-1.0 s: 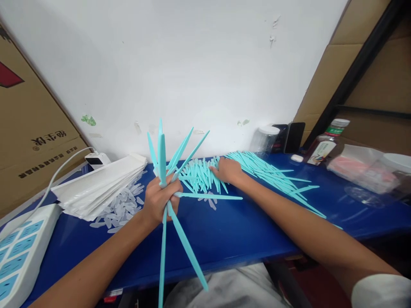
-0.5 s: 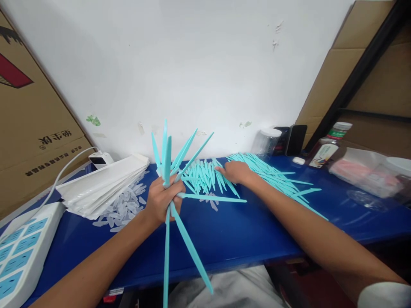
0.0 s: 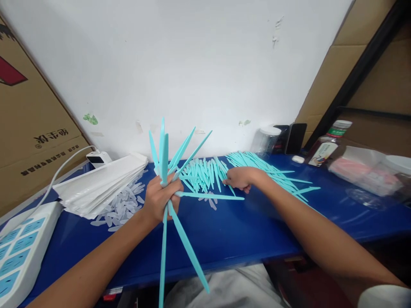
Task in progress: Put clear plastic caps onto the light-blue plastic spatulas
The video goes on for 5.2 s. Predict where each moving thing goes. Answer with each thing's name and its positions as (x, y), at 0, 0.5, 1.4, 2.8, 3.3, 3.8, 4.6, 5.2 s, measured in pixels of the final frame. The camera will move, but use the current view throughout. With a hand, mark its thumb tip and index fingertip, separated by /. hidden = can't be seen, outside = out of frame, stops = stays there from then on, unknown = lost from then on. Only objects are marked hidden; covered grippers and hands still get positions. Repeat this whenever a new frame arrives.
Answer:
right hand: (221, 185)/(239, 191) (224, 185)/(240, 188) (218, 169)/(227, 174) (216, 177)/(213, 167) (199, 173)/(213, 177) (207, 178)/(216, 180) (234, 185)/(244, 187) (229, 183)/(238, 183)

